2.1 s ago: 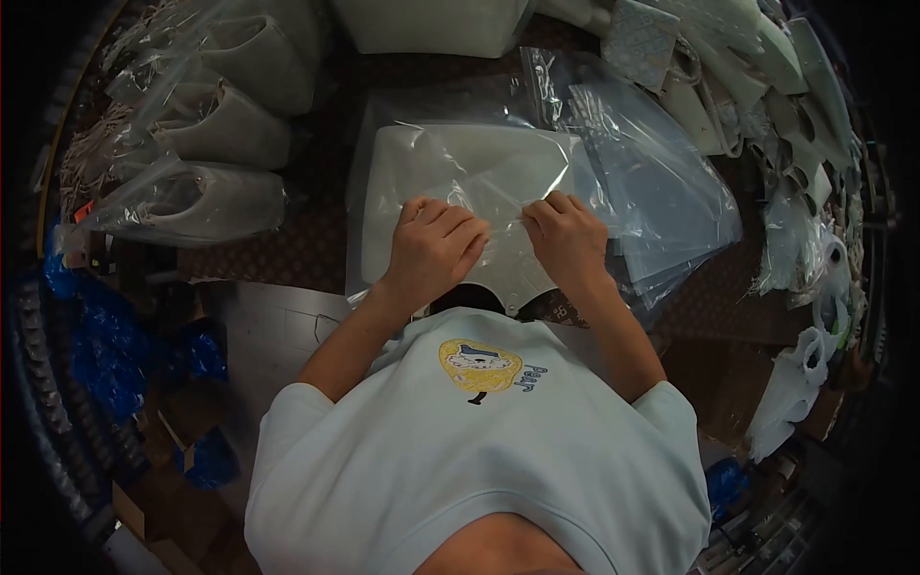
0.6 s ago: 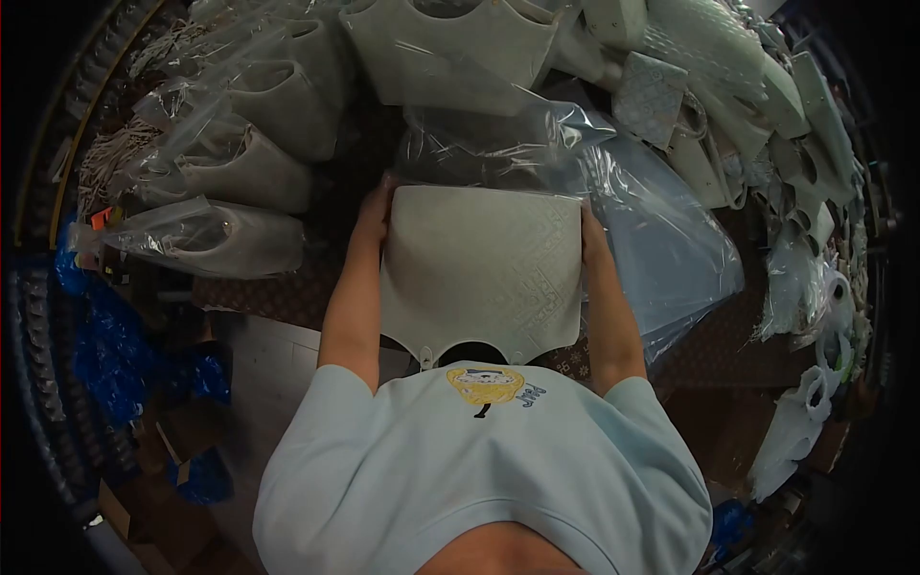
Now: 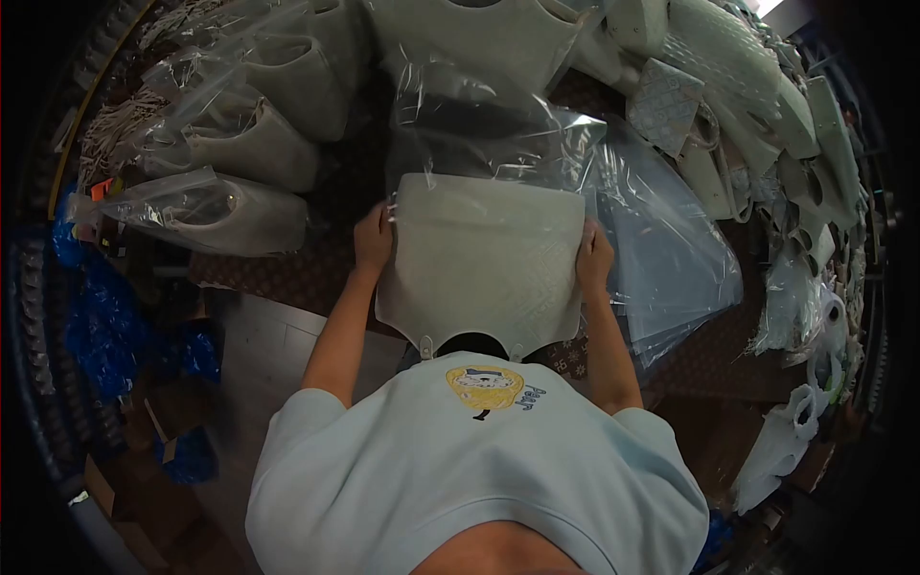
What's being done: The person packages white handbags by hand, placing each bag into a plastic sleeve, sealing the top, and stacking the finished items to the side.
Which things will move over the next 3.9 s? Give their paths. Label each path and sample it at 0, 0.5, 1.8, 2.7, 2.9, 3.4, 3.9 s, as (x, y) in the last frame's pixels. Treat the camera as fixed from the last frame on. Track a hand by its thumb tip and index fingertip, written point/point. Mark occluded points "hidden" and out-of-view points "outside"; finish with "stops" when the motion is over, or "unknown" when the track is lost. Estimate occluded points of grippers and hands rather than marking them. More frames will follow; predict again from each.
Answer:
white embossed handbag: (483, 262) (483, 255) (474, 254) (496, 235) (499, 233) (471, 224) (467, 239)
clear plastic zip sleeve: (492, 155) (483, 231) (472, 214) (481, 209) (484, 208) (462, 186) (449, 199)
left hand: (384, 206)/(389, 200) (364, 297)/(366, 288) (270, 205)/(258, 193) (265, 229)/(243, 205) (259, 219)/(239, 200) (675, 232)/(681, 201) (634, 201)/(626, 199)
right hand: (589, 225)/(585, 216) (590, 306)/(585, 309) (685, 236)/(702, 229) (688, 216)/(696, 209) (689, 214)/(700, 212) (688, 219)/(701, 218) (697, 219)/(706, 221)

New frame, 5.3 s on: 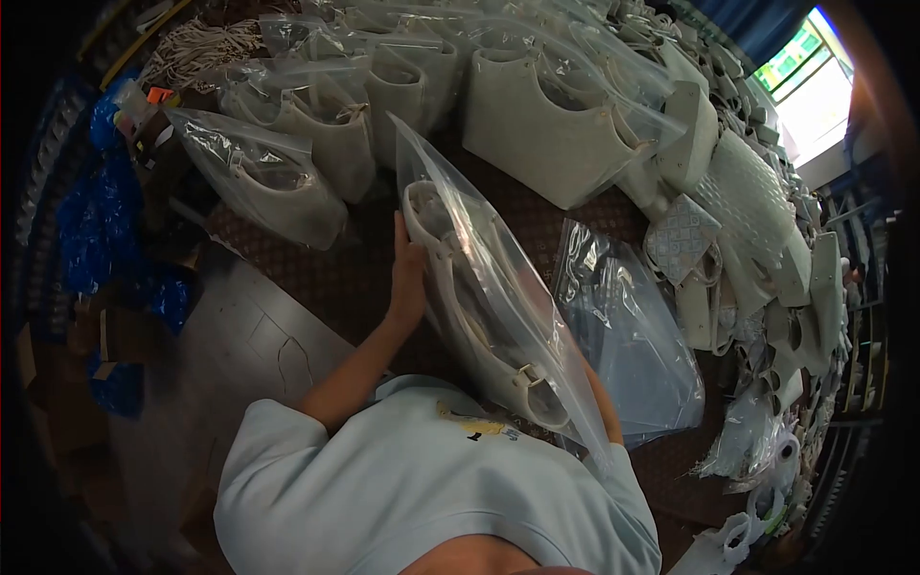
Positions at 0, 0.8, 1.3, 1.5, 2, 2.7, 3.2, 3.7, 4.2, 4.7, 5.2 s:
white embossed handbag: (474, 313) (468, 303) (477, 301) (468, 304) (516, 153) (522, 165) stops
clear plastic zip sleeve: (489, 295) (488, 296) (493, 289) (474, 297) (531, 148) (527, 160) stops
white embossed handbag: hidden hidden hidden hidden hidden (833, 314) (831, 309) (825, 297) (791, 377) (643, 407) (611, 351)
clear plastic zip sleeve: hidden hidden hidden hidden hidden (574, 375) (585, 352) stops
left hand: (419, 239)/(416, 202) (427, 160)/(427, 152) (394, 205)/(377, 147) (426, 283)/(420, 265) (521, 187)/(508, 188) (625, 402)/(631, 378) (662, 406)/(661, 372) (623, 354)/(618, 330) (585, 339)/(585, 323) (527, 315)/(555, 315) (531, 342)/(536, 326)
right hand: (541, 255)/(504, 262) (484, 196)/(486, 192) (559, 333)/(572, 281) (507, 402)/(529, 349) (562, 227)/(584, 211) (644, 398)/(650, 388) (830, 344)/(818, 333) (827, 332)/(825, 327) (787, 438)/(786, 430) (651, 462)/(651, 456) (646, 406)/(649, 395)

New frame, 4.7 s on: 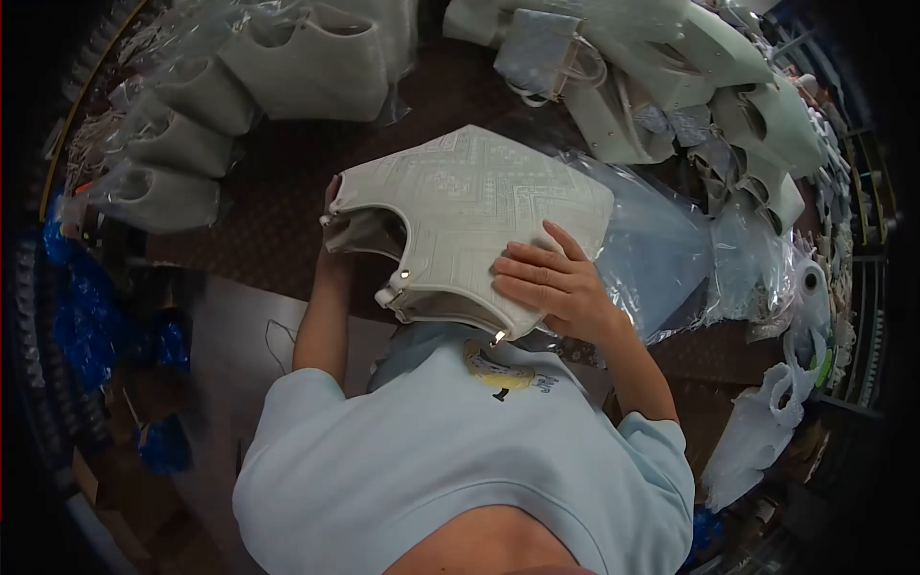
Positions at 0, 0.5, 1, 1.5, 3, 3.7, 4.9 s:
white embossed handbag: (467, 223) (426, 178) (345, 209) (472, 245) stops
clear plastic zip sleeve: (482, 208) (482, 208) (526, 214) (672, 153) (516, 190) (499, 233) (487, 233)
left hand: (334, 185)/(367, 173) (356, 209)/(367, 194) (270, 280)/(277, 266) (381, 278)/(390, 278) (536, 188)/(550, 147) (499, 185)/(491, 154) (494, 298)/(508, 276)
right hand: (528, 298)/(501, 285) (541, 236)/(546, 223) (527, 272)/(530, 256) (720, 222)/(706, 214) (513, 313)/(524, 292) (578, 314)/(574, 304) (519, 274)/(516, 289)

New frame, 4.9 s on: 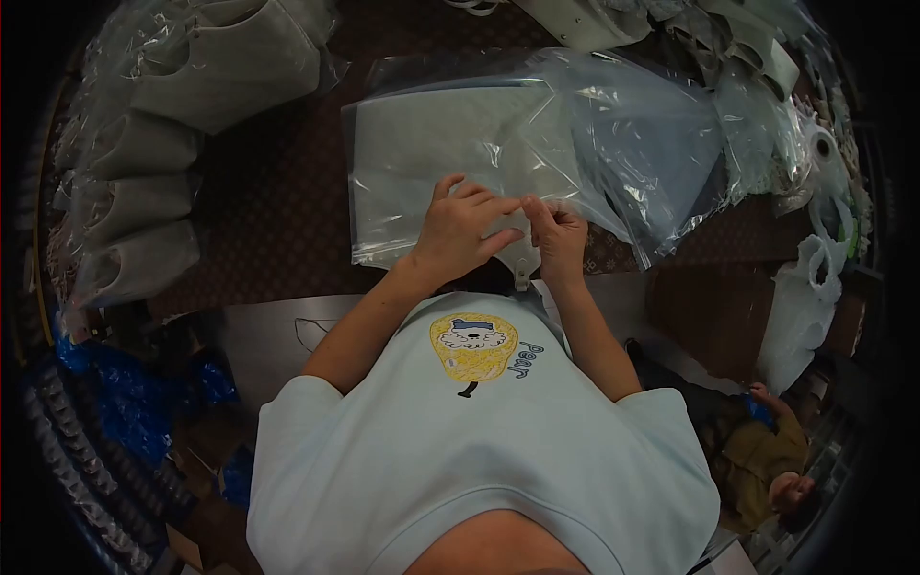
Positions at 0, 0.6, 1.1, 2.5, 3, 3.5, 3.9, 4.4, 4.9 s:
white embossed handbag: (463, 170) (463, 170) (463, 170) (463, 170) (463, 170) (476, 193) (454, 191) (445, 199) (175, 121)
clear plastic zip sleeve: (477, 161) (487, 146) (467, 160) (450, 11) (431, 40) (423, 73) (433, 92) (437, 160) (327, 77)
left hand: (508, 232)/(516, 204) (507, 203)/(511, 197) (490, 175)/(492, 171) (227, 104)/(231, 85) (348, 109)/(368, 117) (312, 179)/(333, 177) (332, 163)/(327, 153) (345, 266)/(342, 251) (126, 217)/(134, 177)
right hand: (527, 198)/(529, 215) (522, 202)/(512, 201) (499, 259)/(505, 258) (664, 56)/(645, 49) (568, 94)/(550, 104) (545, 107)/(533, 114) (544, 130)/(549, 112) (573, 206)/(566, 201) outside/(657, 42)

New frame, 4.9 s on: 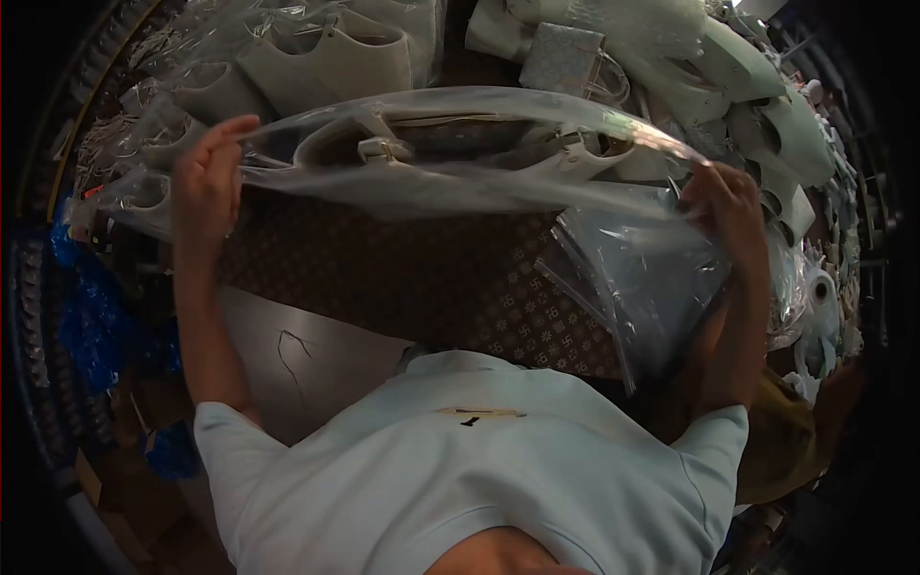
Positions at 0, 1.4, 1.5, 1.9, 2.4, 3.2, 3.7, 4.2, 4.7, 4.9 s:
white embossed handbag: (467, 161) (502, 223) (499, 209) (520, 179) (544, 172) (684, 233) (429, 238) (423, 227) (372, 263) (349, 271)
clear plastic zip sleeve: (467, 151) (476, 189) (473, 177) (489, 171) (507, 167) (634, 214) (443, 211) (436, 202) (396, 231) (374, 242)
left hand: (233, 160)/(251, 131) (251, 189)/(248, 188) (238, 179)/(234, 180) (241, 208)/(233, 204) (237, 195)/(227, 177) (639, 175)/(641, 175) (361, 164)/(350, 163) (350, 190)/(304, 152) (360, 137)/(292, 90) (315, 155)/(304, 123)
right hand: (702, 163)/(690, 194) (668, 196)/(666, 187) (670, 194)/(668, 186) (660, 200)/(666, 169) (647, 183)/(658, 180) (658, 189)/(669, 189) (685, 219)/(693, 226) (568, 164)/(526, 176) (363, 178)/(356, 145) (368, 178)/(372, 169)

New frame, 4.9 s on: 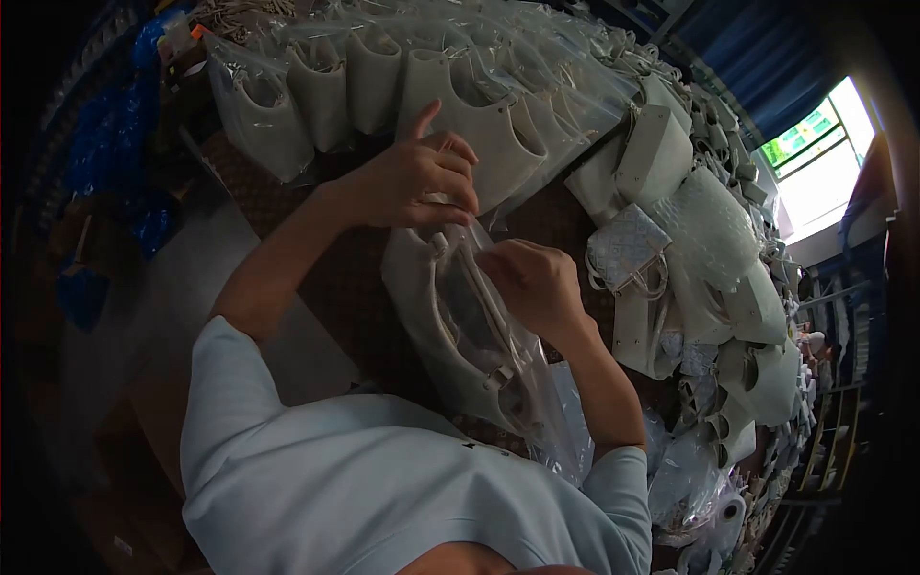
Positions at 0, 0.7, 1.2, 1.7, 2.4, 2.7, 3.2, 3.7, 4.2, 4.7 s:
white embossed handbag: (457, 331) (436, 309) (426, 273) (431, 146) (429, 157) stops
clear plastic zip sleeve: (477, 319) (449, 299) (433, 268) (440, 139) (435, 148) stops
white embossed handbag: (762, 381) (762, 381) (762, 381) (762, 381) (767, 383) (766, 400) (563, 389) (484, 375) (518, 368) (518, 368)
clear plastic zip sleeve: hidden hidden hidden hidden hidden hidden (627, 457) (599, 432) (596, 338) (537, 359)
left hand: (463, 215)/(477, 188) (289, 124)/(289, 118) (372, 232)/(378, 223) (446, 221)/(422, 194) (525, 357)/(536, 347) (525, 356)/(536, 350) (529, 290)/(527, 295) (461, 319)/(459, 287) (500, 346)/(532, 339) (492, 378)/(518, 350)
right hand: (487, 264)/(492, 259) (502, 293)/(500, 259) (475, 315)/(472, 296) (550, 238)/(568, 218) (749, 382)/(742, 389) (747, 439)/(746, 437) (553, 484)/(554, 472) (558, 438)/(566, 440) (552, 389)/(557, 384) (525, 421)/(508, 417)

